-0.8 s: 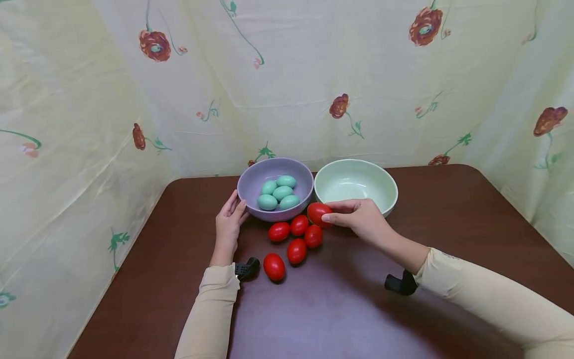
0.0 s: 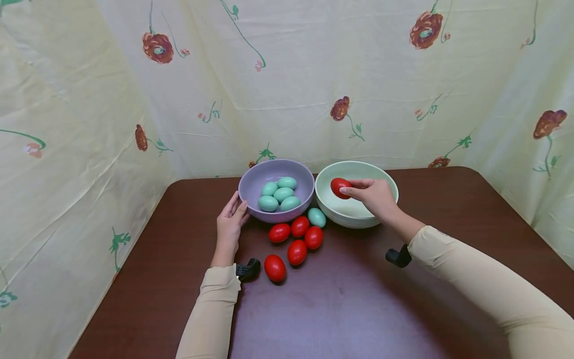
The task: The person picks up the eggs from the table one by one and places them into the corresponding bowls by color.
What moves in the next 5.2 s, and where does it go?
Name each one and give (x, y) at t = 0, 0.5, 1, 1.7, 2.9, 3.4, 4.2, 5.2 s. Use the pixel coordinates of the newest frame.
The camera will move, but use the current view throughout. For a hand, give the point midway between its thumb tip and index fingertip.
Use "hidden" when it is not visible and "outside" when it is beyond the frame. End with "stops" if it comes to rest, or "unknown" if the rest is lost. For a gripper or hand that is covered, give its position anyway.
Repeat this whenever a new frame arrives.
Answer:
right hand: (342, 185) (342, 185) (341, 186) (338, 193) (325, 189) (295, 231) (276, 260) (268, 268)

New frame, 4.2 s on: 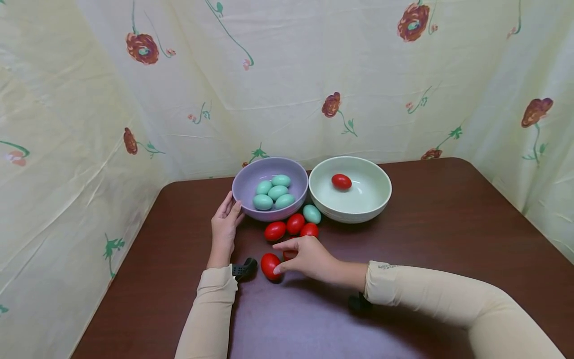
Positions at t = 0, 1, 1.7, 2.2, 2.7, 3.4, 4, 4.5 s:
red egg: (272, 267) (271, 268) (272, 271) (278, 254) (300, 218) (332, 185) (337, 193) (335, 200)
right hand: (271, 260) (262, 268) (265, 272) (273, 252) (296, 215) (331, 179) (336, 189) (333, 195)

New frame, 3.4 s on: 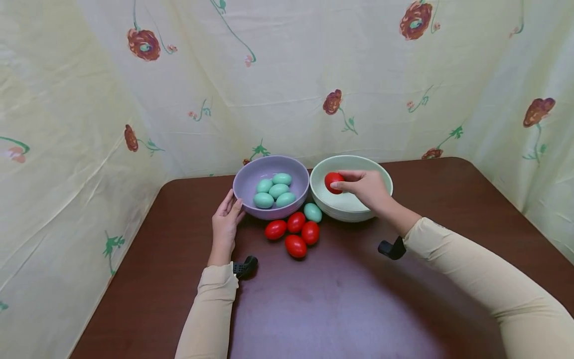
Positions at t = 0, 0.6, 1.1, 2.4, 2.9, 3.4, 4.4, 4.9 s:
red egg: (335, 182) (339, 191) (337, 197) (345, 200) stops
right hand: (333, 178) (337, 187) (334, 193) (335, 187) (312, 200) (311, 218) (314, 227) (312, 230)

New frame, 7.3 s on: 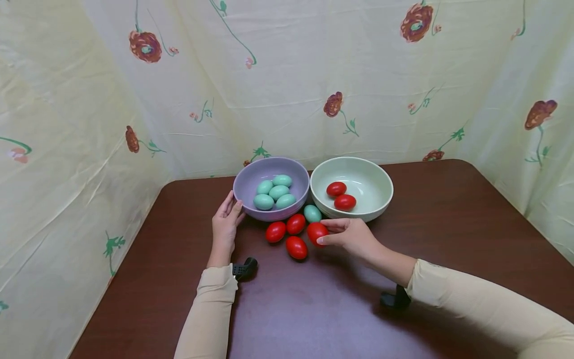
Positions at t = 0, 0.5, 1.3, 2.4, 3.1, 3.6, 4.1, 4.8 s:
red egg: (317, 234) (321, 227) (324, 218) (338, 188) (345, 180) (339, 183) (337, 190) (336, 197)
right hand: (318, 230) (323, 222) (324, 214) (339, 183) (346, 176) (339, 180) (336, 187) (336, 195)

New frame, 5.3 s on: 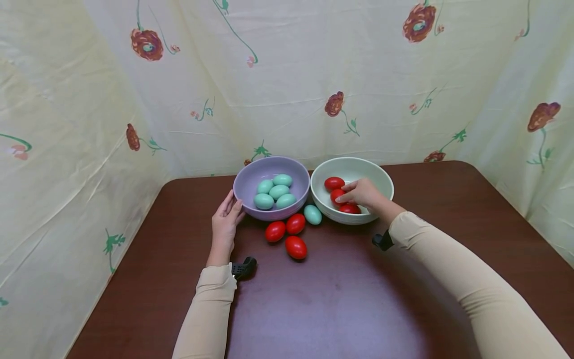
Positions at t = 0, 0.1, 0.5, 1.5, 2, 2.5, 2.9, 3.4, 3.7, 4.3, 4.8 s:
red egg: (296, 247) (296, 247) (296, 247) (296, 247) (296, 247) (296, 247) (296, 247) (298, 244) (304, 234) (319, 218) (332, 196)
right hand: (338, 195) (339, 195) (337, 195) (307, 224) (299, 240) (295, 243) (292, 246) (296, 242) (303, 231) (320, 214) (334, 192)

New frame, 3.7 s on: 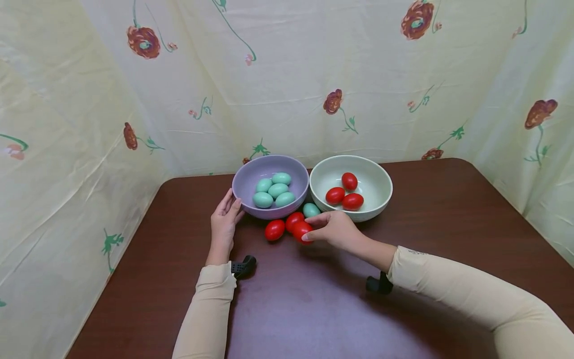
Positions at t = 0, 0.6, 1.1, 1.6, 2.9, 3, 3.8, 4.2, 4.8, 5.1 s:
red egg: (303, 232) (318, 216) (331, 195) (340, 184) (353, 182) (352, 183) (346, 189) (344, 192) (347, 190) (348, 188)
right hand: (303, 229) (319, 212) (333, 190) (342, 180) (354, 180) (353, 181) (346, 187) (347, 184) (329, 182) (315, 197)

